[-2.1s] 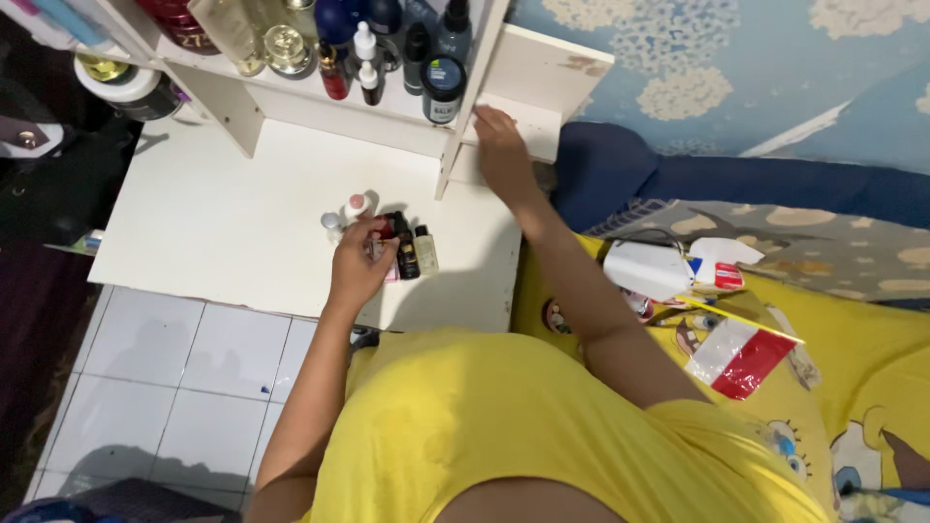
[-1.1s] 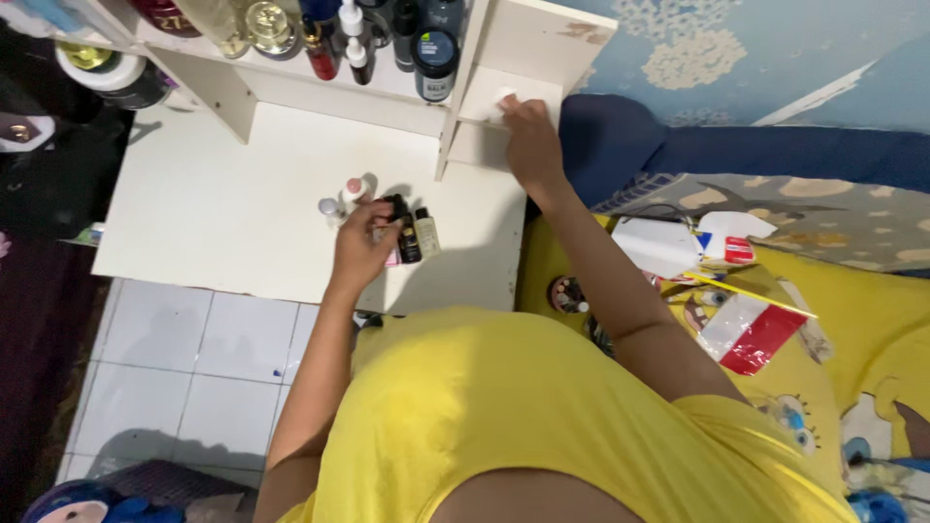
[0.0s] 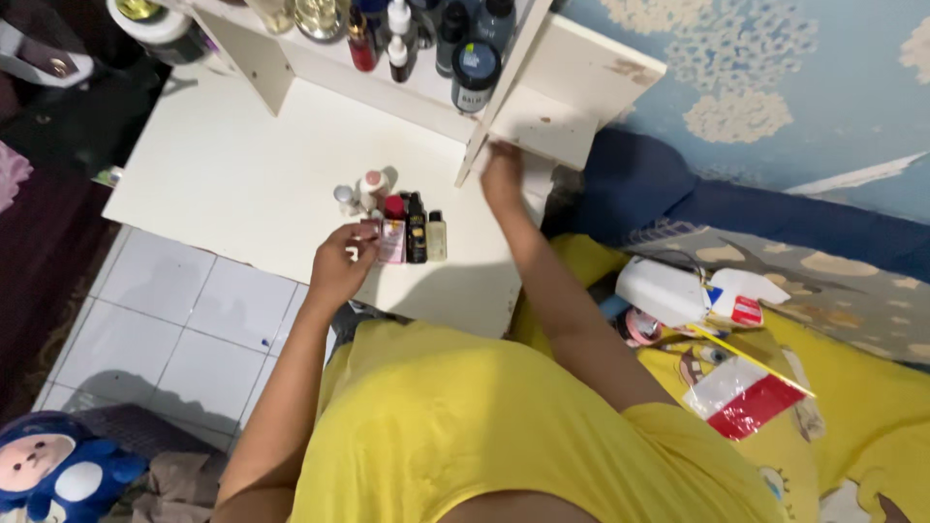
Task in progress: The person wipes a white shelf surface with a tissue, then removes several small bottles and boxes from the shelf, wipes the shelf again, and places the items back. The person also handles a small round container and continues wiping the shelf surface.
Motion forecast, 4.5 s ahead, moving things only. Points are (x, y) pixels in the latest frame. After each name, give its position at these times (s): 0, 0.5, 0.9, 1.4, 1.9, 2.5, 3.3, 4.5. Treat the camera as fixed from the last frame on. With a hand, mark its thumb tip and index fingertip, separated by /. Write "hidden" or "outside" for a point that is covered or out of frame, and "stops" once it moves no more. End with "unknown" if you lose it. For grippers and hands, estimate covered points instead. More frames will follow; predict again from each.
small crumpled white tissue: hidden (481, 142) (481, 140) (463, 163) (446, 184) hidden hidden (520, 220)
left hand: (375, 246)/(371, 231) (393, 251)/(387, 236) (390, 238)/(387, 223) (389, 261)/(381, 249) (375, 272)/(370, 256) (377, 269)/(370, 256) (395, 263)/(388, 250) (419, 283)/(413, 266)
right hand: (493, 155)/(492, 147) (490, 168)/(484, 158) (481, 158)/(476, 143) (463, 185)/(465, 180) (452, 202)/(446, 193) (492, 193)/(489, 188) (531, 214)/(544, 208) (524, 238)/(515, 229)

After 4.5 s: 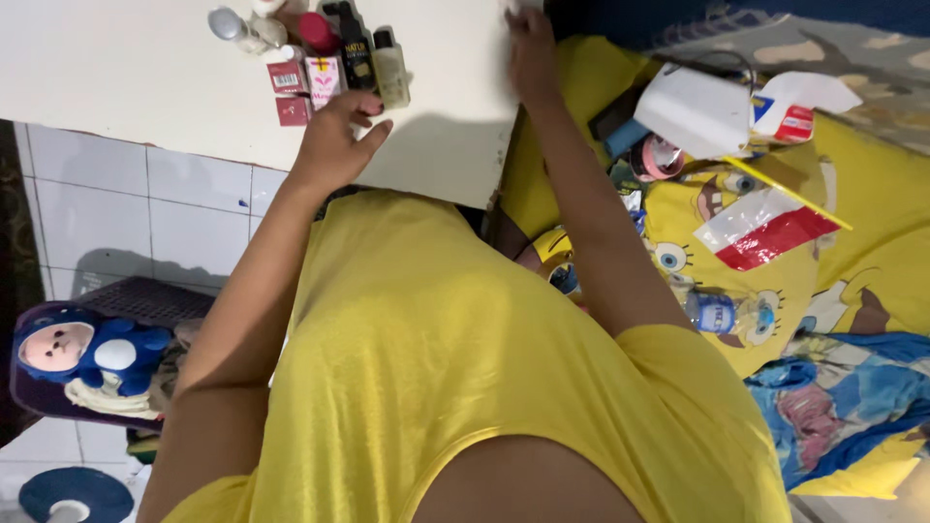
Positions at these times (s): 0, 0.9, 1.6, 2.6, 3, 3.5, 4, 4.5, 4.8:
small crumpled white tissue: (513, 10) (415, 98) (442, 112) stops
large white tissue: (811, 90) (811, 90) hidden (805, 106) (807, 64) outside (420, 48) (385, 42) (414, 4)
red and white carton: (286, 77) (286, 77) (286, 77) (475, 26) outside (458, 69) (445, 95) outside outside
slim pinkish-red carton: (292, 110) (292, 110) (292, 110) (447, 18) hidden hidden hidden outside outside
left hand: (389, 127)/(378, 103) (257, 102)/(247, 87) (320, 134)/(303, 75) (501, 35)/outside outside (470, 68)/(470, 19) (452, 121)/(447, 41) outside (408, 13)/outside
right hand: (518, 39)/(507, 26) (420, 101)/(410, 79) (486, 123)/(492, 108) (764, 74)/(762, 72) (780, 124)/(795, 86) outside (454, 32)/(439, 4) (436, 18)/outside (410, 26)/outside

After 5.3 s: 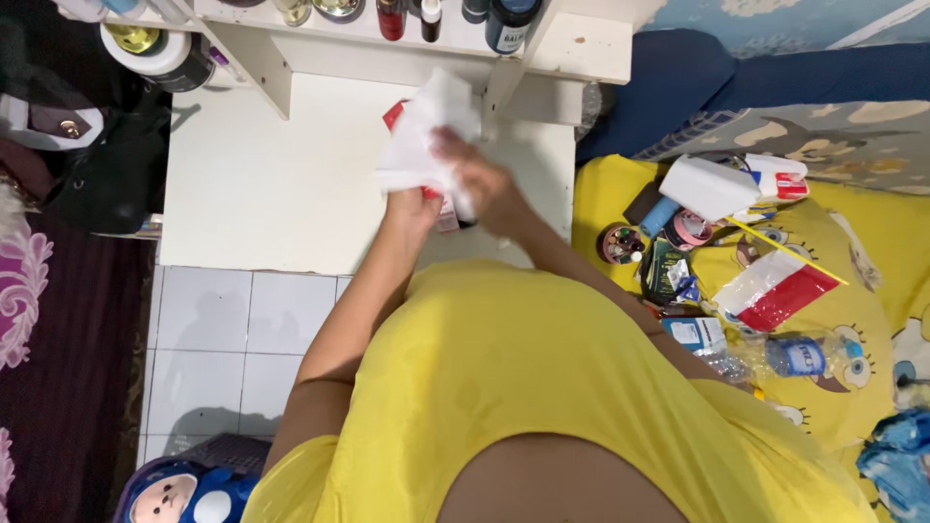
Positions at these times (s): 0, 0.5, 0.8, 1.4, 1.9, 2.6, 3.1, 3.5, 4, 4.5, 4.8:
large white tissue: (429, 138) (465, 222) (499, 208) (495, 221) (484, 233) (463, 213) (397, 207) (331, 191) (349, 226) (362, 236) (371, 242)
red and white carton: (398, 119) (452, 157) (510, 136) (524, 154) (514, 173) (526, 134) (505, 87) (497, 72) (475, 78) stops
slim pinkish-red carton: (401, 135) (419, 146) (439, 167) (424, 137) (487, 173) (518, 139) hidden hidden hidden hidden hidden
pink and white small box: (448, 218) (448, 218) (448, 218) (448, 218) (448, 218) (448, 218) (448, 218) (448, 218) (448, 218) (406, 200) (395, 215)
left hand: (405, 123)/(426, 110) (427, 134)/(422, 135) (414, 138)/(439, 138) (396, 134)/(404, 140) (484, 189)/(477, 168) (460, 205)/(456, 199) (381, 195)/(390, 193) (331, 197)/(320, 172) (342, 208)/(355, 218) (422, 219)/(420, 221) (415, 234)/(415, 233)
right hand: (483, 154)/(463, 140) (454, 192)/(460, 164) (520, 151)/(502, 149) (538, 155)/(510, 158) (509, 177)/(488, 173) (507, 152)/(529, 124) (534, 70)/(515, 75) (494, 92)/(493, 81) (440, 207)/(450, 209) (423, 226)/(429, 226) (419, 243)/(435, 229)

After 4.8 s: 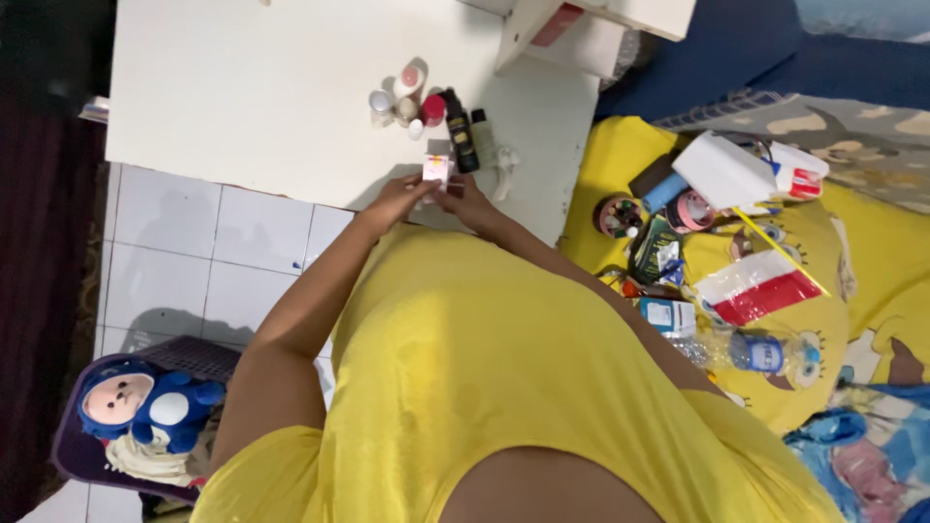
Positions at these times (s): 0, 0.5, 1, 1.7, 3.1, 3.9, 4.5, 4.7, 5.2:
large white tissue: (394, 191) (414, 208) (415, 198) (413, 186) hidden hidden (456, 116) (469, 117) (444, 108)
pink and white small box: (436, 170) (570, 79) (577, 37) (584, 13) stops
pale yellow bottle with black cap: (484, 138) (484, 138) (484, 138) (484, 138) (440, 151) (383, 154) (466, 95) (480, 95) (513, 125)
white bottle with pink cap: (410, 78) (410, 78) (410, 78) (410, 78) (410, 78) (529, 60) (603, 9) hidden hidden
left hand: (437, 186)/(432, 182) (443, 158)/(438, 147) (421, 164)/(422, 156) (408, 163)/(415, 160) (466, 161)/(442, 149) (407, 154)/(391, 152) (491, 105)/(466, 86) (505, 107)/(479, 88) (497, 106)/(493, 116)
right hand: (437, 195)/(451, 179) (545, 107)/(593, 63) (563, 50)/(578, 14) (500, 146)/(508, 125) (466, 100)/(462, 88) (524, 71)/(536, 48) (622, 5)/outside (612, 6)/outside (503, 139)/(500, 118)

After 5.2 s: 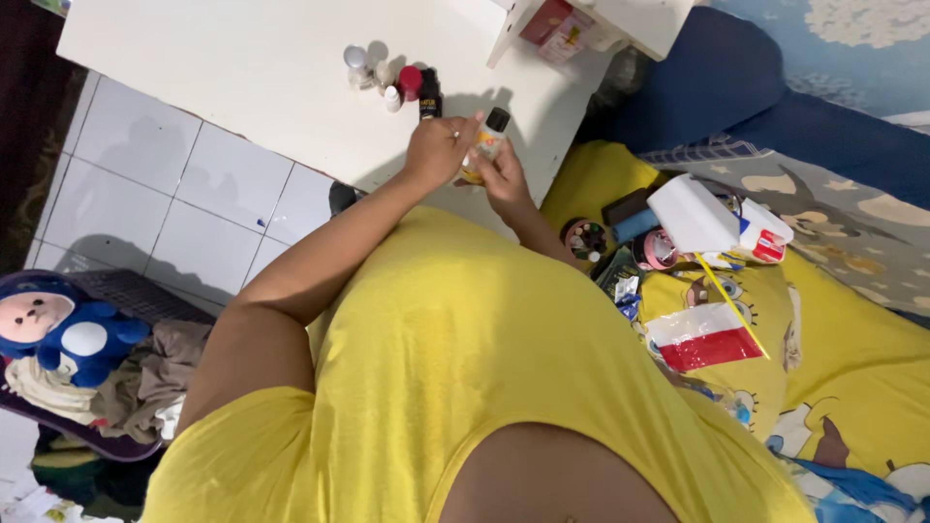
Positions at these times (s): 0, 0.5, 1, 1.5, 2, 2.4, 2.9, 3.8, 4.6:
large white tissue: (416, 107) (388, 88) (358, 68) (380, 99) (349, 115) (337, 131) (344, 135) (354, 131) (444, 105)
pale yellow bottle with black cap: (487, 144) (474, 135) (450, 136) (450, 136) (450, 136) (441, 130) (489, 121) (592, 77) (596, 77)
small clear bottle with silver cap: (356, 61) (350, 62) (369, 75) (603, 68) (607, 70) (570, 50) stops
left hand: (475, 121)/(470, 129) (355, 73)/(350, 44) (379, 76)/(375, 41) (408, 93)/(401, 64) (371, 109)/(363, 89) (361, 125)/(352, 108) (367, 131)/(360, 115) (376, 128)/(371, 110) (463, 108)/(464, 89)
right hand: (475, 155)/(478, 133) (464, 139)/(473, 135) (446, 128)/(454, 94) (593, 82)/(607, 80) (588, 71)/(633, 55) (444, 149)/(460, 122) (490, 129)/(491, 121) (582, 94)/(607, 64) (573, 86)/(594, 60)

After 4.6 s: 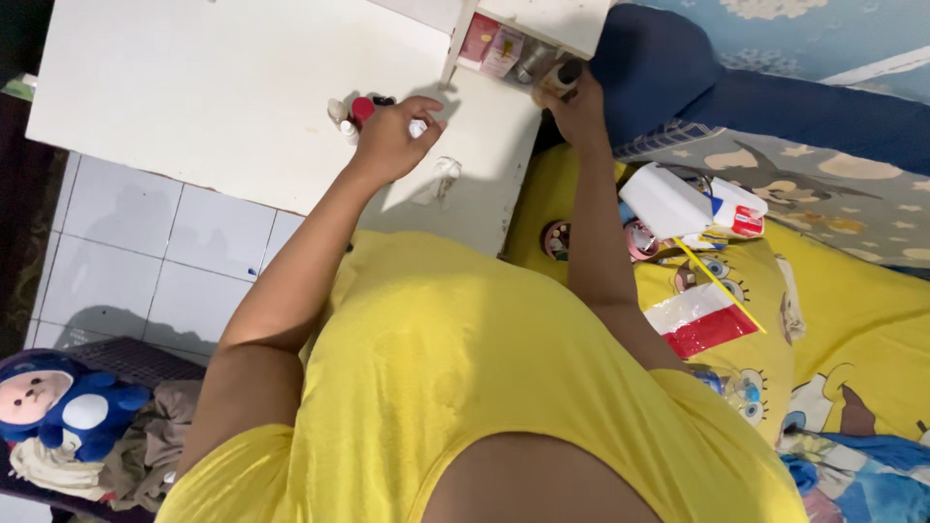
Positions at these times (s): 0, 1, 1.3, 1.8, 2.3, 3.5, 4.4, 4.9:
large white tissue: (417, 128) hidden hidden hidden (442, 118) (383, 164) (418, 109) (385, 119)
pale yellow bottle with black cap: (558, 81) (564, 64) (561, 62) (557, 62) (545, 82) stops
black spray bottle: (384, 102) (384, 102) (384, 102) (384, 102) (384, 102) (384, 102) (425, 150) (352, 42)
left hand: (436, 128)/(434, 110) (539, 65)/(526, 51) (539, 69)/(525, 50) (539, 62)/(528, 42) (462, 111)/(457, 90) (358, 153)/(373, 156) (404, 132)/(427, 140) (340, 48)/(388, 74)
right hand: (539, 90)/(555, 63) (539, 81)/(556, 57) (534, 83)/(556, 67) (537, 87)/(559, 64) (526, 105)/(539, 93) (391, 171)/(382, 146) (444, 143)/(426, 124) (422, 115)/(402, 105)

